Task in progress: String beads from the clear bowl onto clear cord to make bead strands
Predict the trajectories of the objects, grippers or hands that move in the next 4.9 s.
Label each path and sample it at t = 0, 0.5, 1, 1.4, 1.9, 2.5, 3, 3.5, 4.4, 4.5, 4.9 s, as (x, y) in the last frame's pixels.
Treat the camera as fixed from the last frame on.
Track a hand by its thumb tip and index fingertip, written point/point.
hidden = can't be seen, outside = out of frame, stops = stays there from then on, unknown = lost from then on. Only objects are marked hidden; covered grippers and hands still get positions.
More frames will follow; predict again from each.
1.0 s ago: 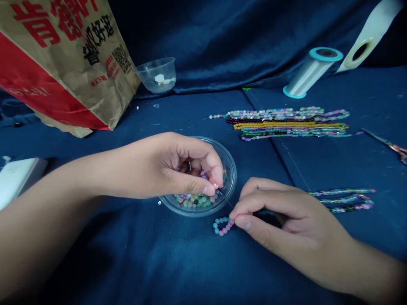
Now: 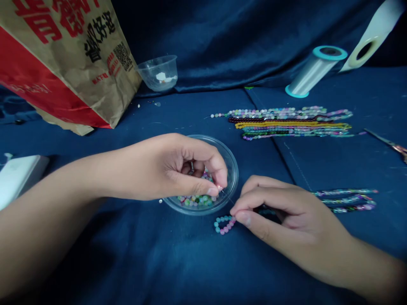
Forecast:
blue and pink bead strand on clear cord: (224, 225) (218, 231) (219, 229) (218, 227) (219, 226) stops
small pink bead: (219, 188) (230, 229) hidden hidden hidden hidden hidden hidden hidden hidden hidden
left hand: (224, 194)/(224, 194) (235, 240)/(237, 241) (183, 149)/(185, 152) (169, 166)/(174, 171) (210, 184)/(213, 182) (223, 190)/(223, 189) (221, 197)/(223, 189) (220, 198)/(221, 190) (218, 192)/(220, 187) stops
right hand: (235, 211)/(232, 224) (230, 234)/(224, 243) (238, 252)/(227, 256) (237, 252)/(226, 254) (234, 233)/(227, 244) (233, 219)/(226, 230) (231, 216)/(228, 229) (232, 214)/(227, 228) (235, 216)/(224, 227) stops

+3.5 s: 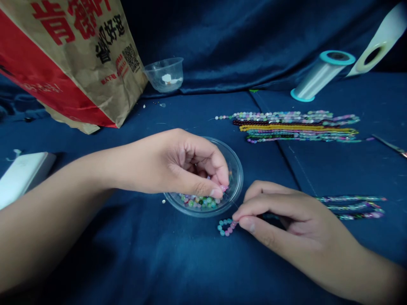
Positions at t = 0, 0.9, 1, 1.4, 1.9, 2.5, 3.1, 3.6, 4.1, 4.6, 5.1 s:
blue and pink bead strand on clear cord: (226, 226) (226, 227) (226, 227) (226, 227) (226, 227) (224, 237) (222, 252) (224, 231) (224, 227) (227, 223) (228, 223)
small purple bead: (224, 188) (224, 186) (224, 186) (224, 186) (226, 196) hidden hidden hidden hidden hidden hidden
left hand: (226, 200)/(227, 192) (224, 194)/(225, 189) (223, 193)/(225, 188) (223, 195)/(224, 189) (225, 202)/(229, 199) (241, 251)/(246, 256) (247, 256)/(251, 257) unknown
right hand: (237, 217)/(232, 230) (240, 219)/(229, 229) (240, 220)/(228, 230) (238, 219)/(227, 228) (238, 218)/(232, 232) (234, 242)/(226, 255) (247, 286)/(237, 279) (247, 243)/(236, 241) (243, 239)/(236, 243) (240, 217)/(233, 227) (238, 220)/(233, 230)

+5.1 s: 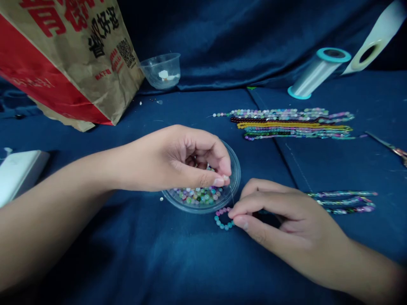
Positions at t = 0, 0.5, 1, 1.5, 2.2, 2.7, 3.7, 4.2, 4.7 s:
blue and pink bead strand on clear cord: (224, 219) (221, 219) (222, 219) (223, 219) (221, 219) (221, 219) (228, 208) (231, 216) (235, 225)
left hand: (225, 183)/(228, 181) (192, 163)/(203, 163) (200, 168)/(201, 175) (208, 163)/(217, 161) (173, 170)/(159, 179) (185, 169)/(180, 173) unknown
right hand: (234, 216)/(229, 225) (232, 215)/(227, 226) (235, 213)/(229, 227) (236, 215)/(228, 226) (233, 217)/(227, 226) (234, 217)/(226, 227) (232, 227)/(228, 231) (230, 261)/(216, 253) (244, 219)/(236, 222)

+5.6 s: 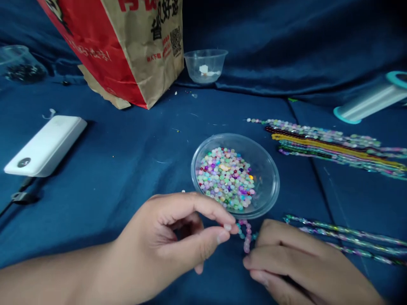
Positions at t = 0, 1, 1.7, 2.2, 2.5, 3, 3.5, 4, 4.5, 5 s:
blue and pink bead strand on clear cord: (246, 234) (249, 244) (246, 243) (244, 244) (243, 242) (244, 239) (245, 239) (246, 239) (247, 239) (253, 248)
small pale pink bead: (228, 227) (229, 231) (231, 234) (235, 252) (236, 261) (235, 275) (237, 271) (238, 267) (241, 284) (241, 255)
left hand: (229, 233)/(231, 229) (232, 240)/(231, 231) (234, 243)/(231, 233) (235, 259)/(241, 244) (239, 275)/(246, 266) (245, 298)/(248, 283) (244, 304)/(237, 292) (239, 281)/(247, 267) outside/(242, 295) (244, 293)/(242, 299)
right hand: (252, 261)/(246, 274) (267, 273)/(255, 287) (259, 272)/(248, 282) (257, 264)/(245, 275) (255, 269)/(245, 282) (257, 271)/(248, 285) (253, 272)/(244, 284) (255, 274)/(247, 282) (253, 275)/(244, 282) (274, 243)/(259, 247)

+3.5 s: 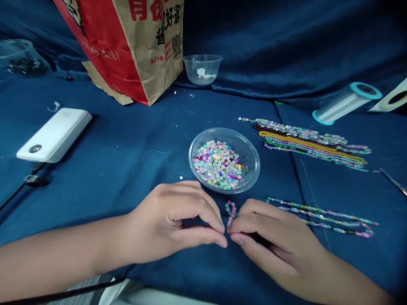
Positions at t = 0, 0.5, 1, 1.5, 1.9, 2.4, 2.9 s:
blue and pink bead strand on clear cord: (231, 210) (232, 210) (233, 210) (236, 213) (242, 213) (241, 211) (235, 212)
small pale pink bead: (223, 227) (224, 226) (226, 236) (227, 218) (230, 219) (226, 222) hidden
left hand: (227, 248)/(222, 237) (225, 237)/(231, 224) (230, 252)/(226, 240) (227, 237)/(225, 236) (225, 227)/(228, 229) (213, 235)/(209, 217) (223, 220)/(228, 221)
right hand: (237, 233)/(229, 241) (238, 234)/(231, 240) (236, 234)/(229, 240) (252, 209)/(241, 211) (255, 210)/(243, 210) (266, 193)/(257, 196) (248, 212)/(240, 206)

